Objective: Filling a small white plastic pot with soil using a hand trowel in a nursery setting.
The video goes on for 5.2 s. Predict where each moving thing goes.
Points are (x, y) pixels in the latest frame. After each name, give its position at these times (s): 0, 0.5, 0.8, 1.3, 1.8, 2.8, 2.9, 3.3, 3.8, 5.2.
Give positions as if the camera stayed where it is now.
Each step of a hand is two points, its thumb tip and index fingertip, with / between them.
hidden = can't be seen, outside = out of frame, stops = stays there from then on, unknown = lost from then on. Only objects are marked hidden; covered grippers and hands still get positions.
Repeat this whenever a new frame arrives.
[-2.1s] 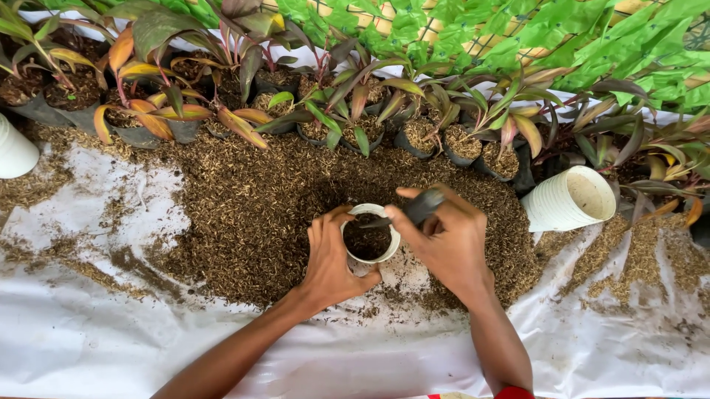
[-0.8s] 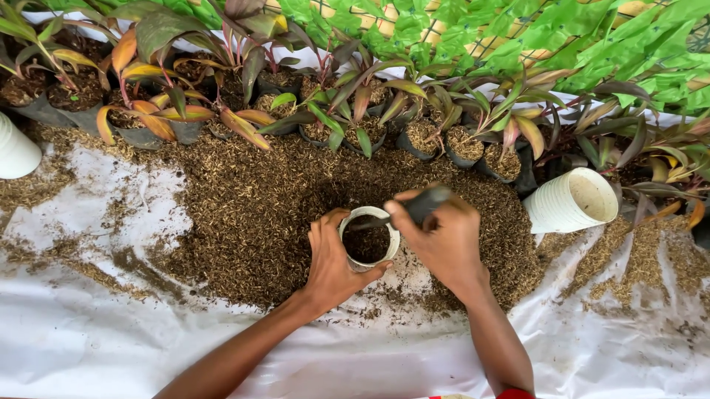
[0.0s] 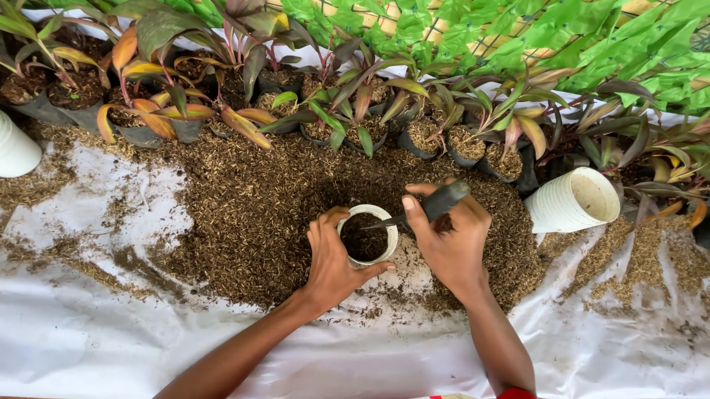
dark hand trowel: (415, 213) (415, 217) (415, 223) (415, 221) (399, 220) (405, 222) (414, 217) (412, 216) (399, 213) (399, 222)
left hand: (389, 265)/(350, 216) (374, 269)/(355, 215) (377, 266)/(352, 217) (384, 261)/(354, 219) stops
right hand: (410, 200)/(410, 193) (401, 208)/(403, 203) (398, 212)/(401, 207) (399, 212)/(402, 200) (380, 219)/(389, 204) (385, 215)/(391, 205) (399, 207)/(401, 199) (400, 207)/(402, 200) (377, 206)/(387, 203) (382, 212)/(394, 217)

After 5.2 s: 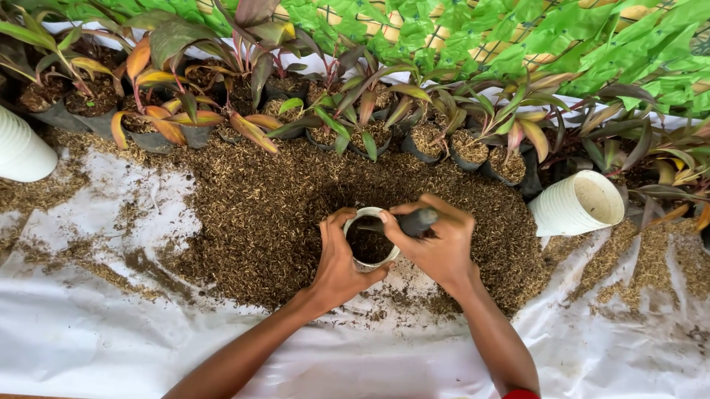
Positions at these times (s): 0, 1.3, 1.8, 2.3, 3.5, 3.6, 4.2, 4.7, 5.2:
dark hand trowel: (403, 224) (405, 221) (408, 223) (404, 222) (419, 217) (412, 218) (417, 218) (410, 223) (410, 221)
right hand: (386, 214)/(397, 219) (383, 211)/(396, 218) (391, 209)/(401, 218) (384, 212)/(399, 221) (410, 201)/(422, 197) (393, 213)/(406, 213) (405, 203)/(410, 202) (392, 216)/(393, 206) (391, 218)/(402, 224)

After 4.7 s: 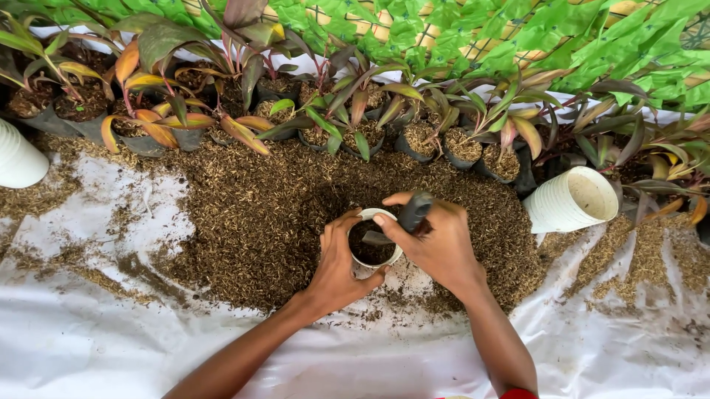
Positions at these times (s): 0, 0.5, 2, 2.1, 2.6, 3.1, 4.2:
dark hand trowel: (402, 223) (401, 221) (401, 211) (406, 211) (413, 209) (403, 209) (409, 208)
right hand: (383, 216)/(385, 206) (383, 218)/(394, 224) (391, 202)/(395, 212) (394, 202)/(400, 213) (402, 197)/(405, 206) (391, 206)/(390, 209) (412, 211)/(420, 187)

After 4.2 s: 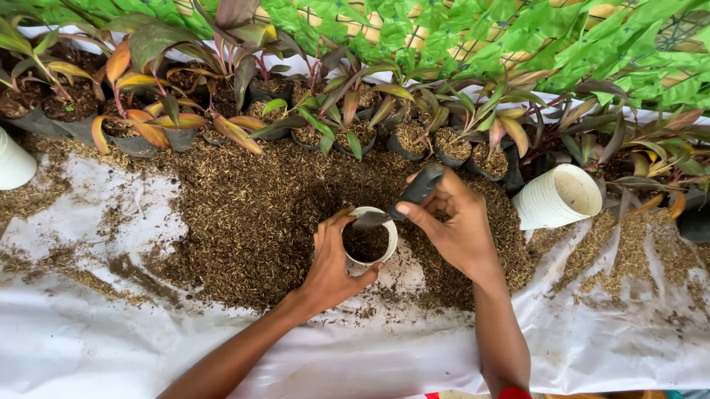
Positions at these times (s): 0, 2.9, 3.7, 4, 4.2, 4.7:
dark hand trowel: (401, 205) (368, 211) (381, 216) (383, 228) (395, 216) (400, 211)
left hand: (375, 267)/(356, 221) (355, 243)/(361, 237) (369, 253)/(369, 234) (371, 270)/(353, 219) (370, 271)/(348, 221) (376, 264)/(348, 227)
right hand: (404, 208)/(411, 184) outside/(557, 350) (386, 214)/(389, 192) (396, 239)/(385, 217) (409, 225)/(405, 204) (406, 213)/(404, 200)

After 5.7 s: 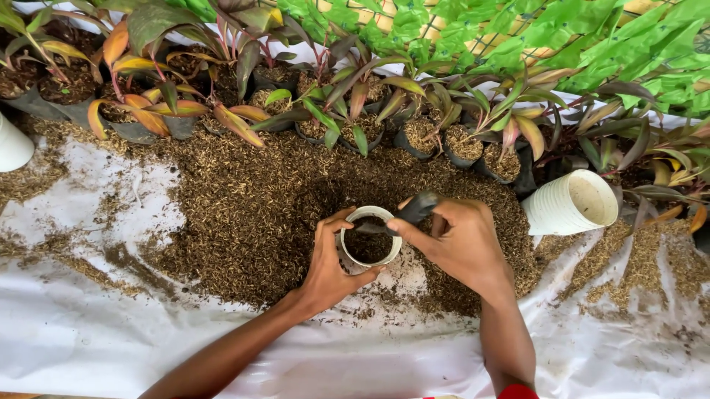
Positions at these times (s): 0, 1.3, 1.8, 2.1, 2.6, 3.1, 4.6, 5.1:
right hand: (396, 225)/(402, 213) (407, 201)/(413, 197) (382, 220)/(388, 213) (398, 206)/(405, 205) (391, 219)/(395, 212) (385, 218)/(390, 206) (389, 205)/(391, 197) (387, 212)/(389, 208)

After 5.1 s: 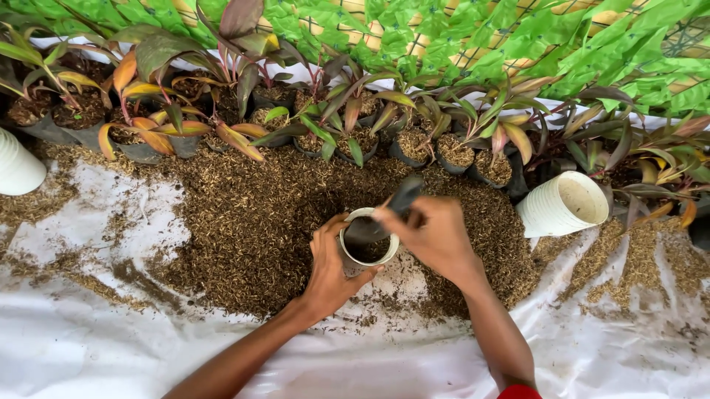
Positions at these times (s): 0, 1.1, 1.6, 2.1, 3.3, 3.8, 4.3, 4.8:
right hand: (382, 217)/(384, 213) (382, 211)/(379, 208) (383, 213)/(382, 213) (398, 203)/(395, 200) (394, 204)/(395, 205) (382, 214)/(393, 224) (384, 218)/(393, 223) (372, 231)/(386, 238)

